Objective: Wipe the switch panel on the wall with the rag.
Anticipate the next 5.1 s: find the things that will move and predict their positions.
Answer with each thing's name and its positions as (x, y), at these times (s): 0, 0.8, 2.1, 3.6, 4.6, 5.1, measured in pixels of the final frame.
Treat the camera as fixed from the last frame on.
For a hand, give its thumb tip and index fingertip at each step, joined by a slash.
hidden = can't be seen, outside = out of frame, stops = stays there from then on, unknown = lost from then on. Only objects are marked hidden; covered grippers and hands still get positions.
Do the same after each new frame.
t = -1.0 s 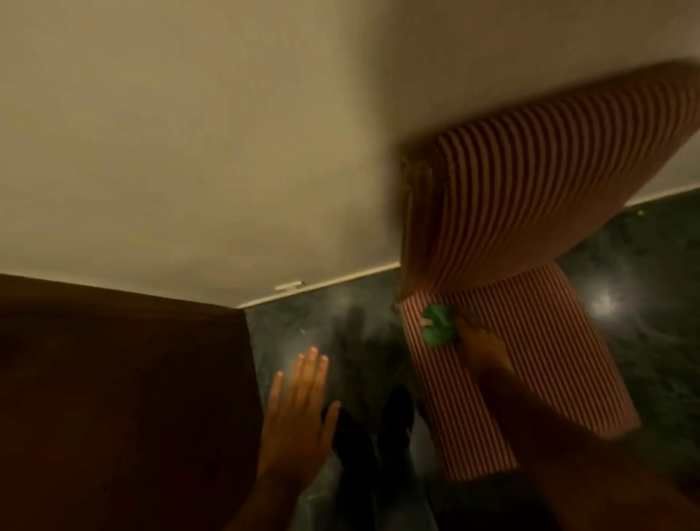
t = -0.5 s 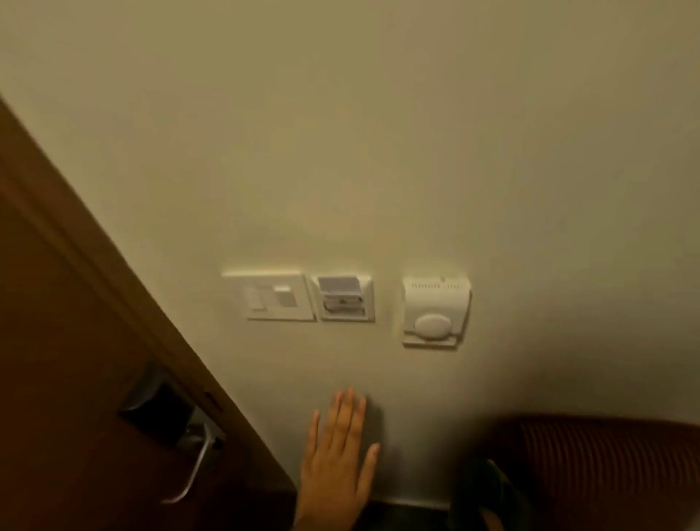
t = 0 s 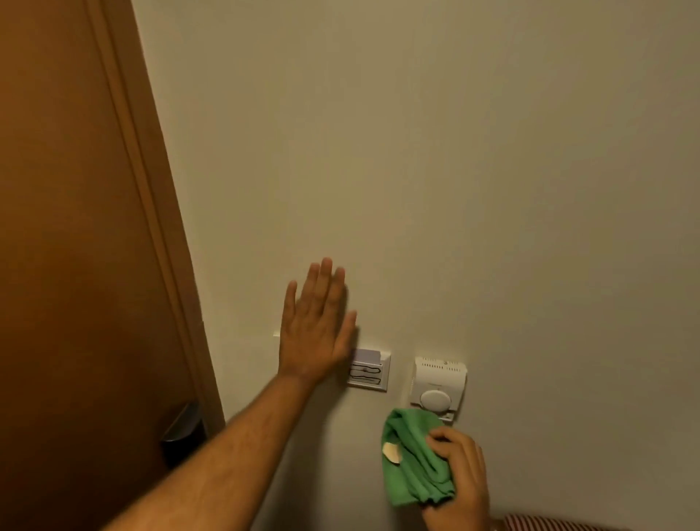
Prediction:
green rag: (417, 457) (375, 412) (369, 405) (352, 398) (344, 398) (346, 391)
left hand: (347, 310)/(332, 265) (339, 275)/(339, 236) (337, 275)/(336, 237) stops
right hand: (416, 467)/(425, 449) (364, 418)/(372, 393) (353, 406)/(357, 385) (339, 396)/(343, 380) (330, 401)/(331, 375) (332, 396)/(331, 366)

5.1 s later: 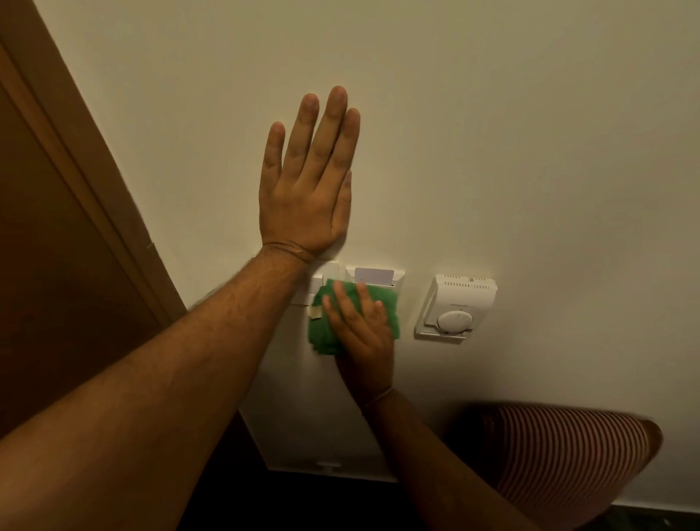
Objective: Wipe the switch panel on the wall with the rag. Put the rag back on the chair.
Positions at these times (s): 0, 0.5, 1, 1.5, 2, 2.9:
green rag: (351, 316) (372, 318) (381, 320) (387, 336) (400, 464) outside
left hand: (335, 169)/(335, 108) (334, 167)/(332, 101) (335, 167)/(331, 104) (338, 169)/(337, 108) (339, 168)/(331, 105) outside/(402, 507)
right hand: (333, 321)/(333, 289) (352, 319)/(351, 291) (358, 324)/(363, 295) (376, 348)/(365, 318) (390, 478)/(383, 449) outside

